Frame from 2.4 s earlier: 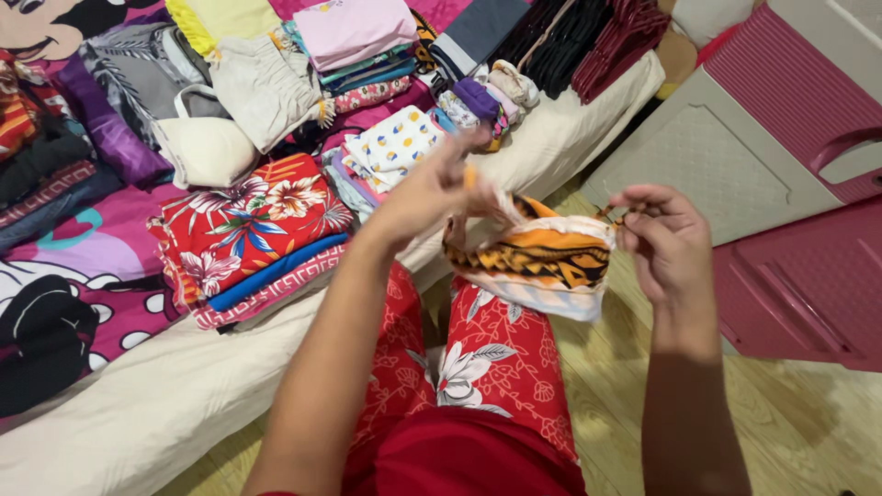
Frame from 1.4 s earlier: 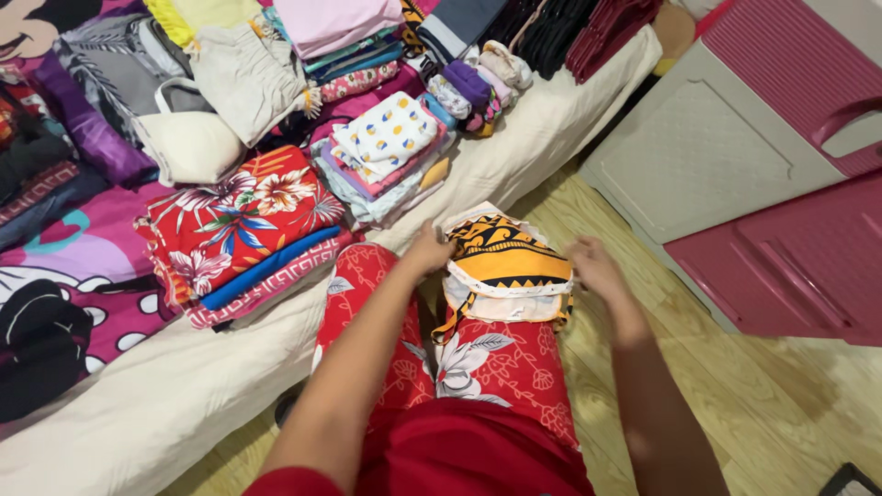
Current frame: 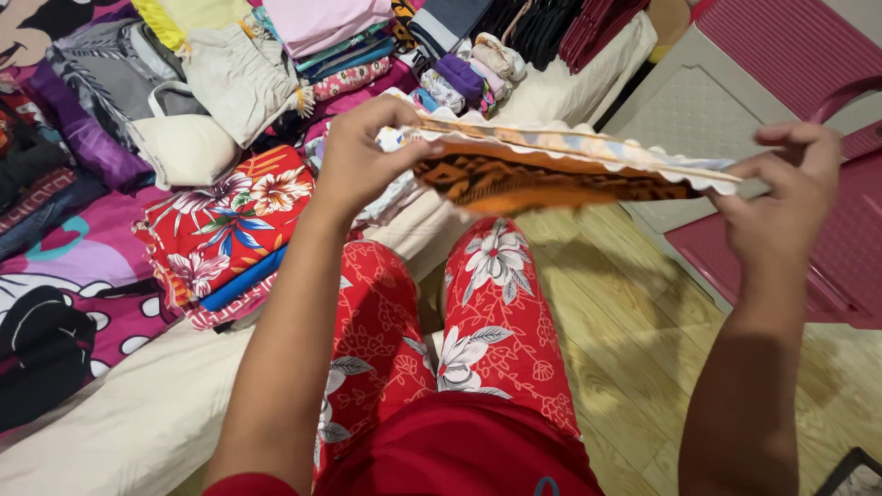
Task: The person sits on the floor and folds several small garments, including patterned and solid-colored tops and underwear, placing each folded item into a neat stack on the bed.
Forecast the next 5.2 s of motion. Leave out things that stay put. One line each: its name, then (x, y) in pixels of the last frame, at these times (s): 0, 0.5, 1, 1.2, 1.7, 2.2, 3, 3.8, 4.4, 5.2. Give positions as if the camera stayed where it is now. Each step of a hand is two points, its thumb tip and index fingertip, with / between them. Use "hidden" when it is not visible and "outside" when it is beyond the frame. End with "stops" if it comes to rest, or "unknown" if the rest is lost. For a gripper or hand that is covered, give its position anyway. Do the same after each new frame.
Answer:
orange and black patterned garment with white trim: (551, 168) (500, 268) (492, 260) (501, 260) (496, 275) (496, 272) (493, 251) (473, 207) (543, 190) (519, 257)
left hand: (430, 153)/(416, 138) (433, 304)/(442, 281) (508, 302)/(524, 290) (502, 302)/(526, 295) (460, 322)/(481, 303) (447, 241)/(452, 249) (438, 237)/(458, 224) (474, 163)/(488, 160) (484, 179)/(506, 154) (462, 259)/(463, 259)
right hand: (710, 186)/(728, 183) (603, 320)/(591, 309) (582, 318)/(571, 298) (573, 324)/(571, 311) (578, 340)/(585, 334) (562, 261)/(548, 260) (536, 269)/(548, 236) (542, 200)/(562, 167) (627, 202)/(632, 184) (558, 226)/(563, 204)

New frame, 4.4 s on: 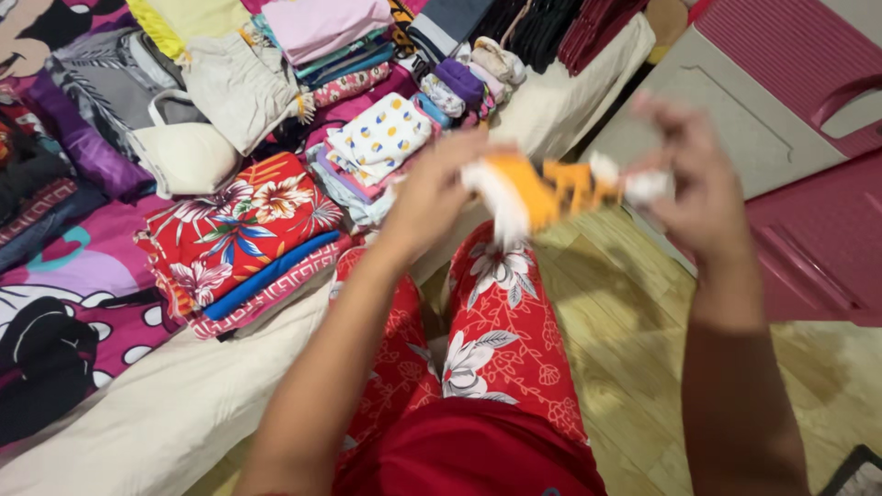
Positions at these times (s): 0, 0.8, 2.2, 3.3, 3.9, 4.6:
orange and black patterned garment with white trim: (544, 190) (520, 256) (498, 204) (508, 277) (486, 213) (287, 108)
left hand: (485, 181)/(507, 155) (463, 259)/(465, 259) (352, 198)/(448, 198) (484, 318)/(491, 299) (448, 224)/(471, 215) (281, 116)/(283, 107)
right hand: (628, 201)/(634, 184) (559, 225)/(564, 203) (569, 198)/(573, 160) (561, 300)/(560, 296) (531, 218)/(527, 205) (407, 138)/(418, 101)

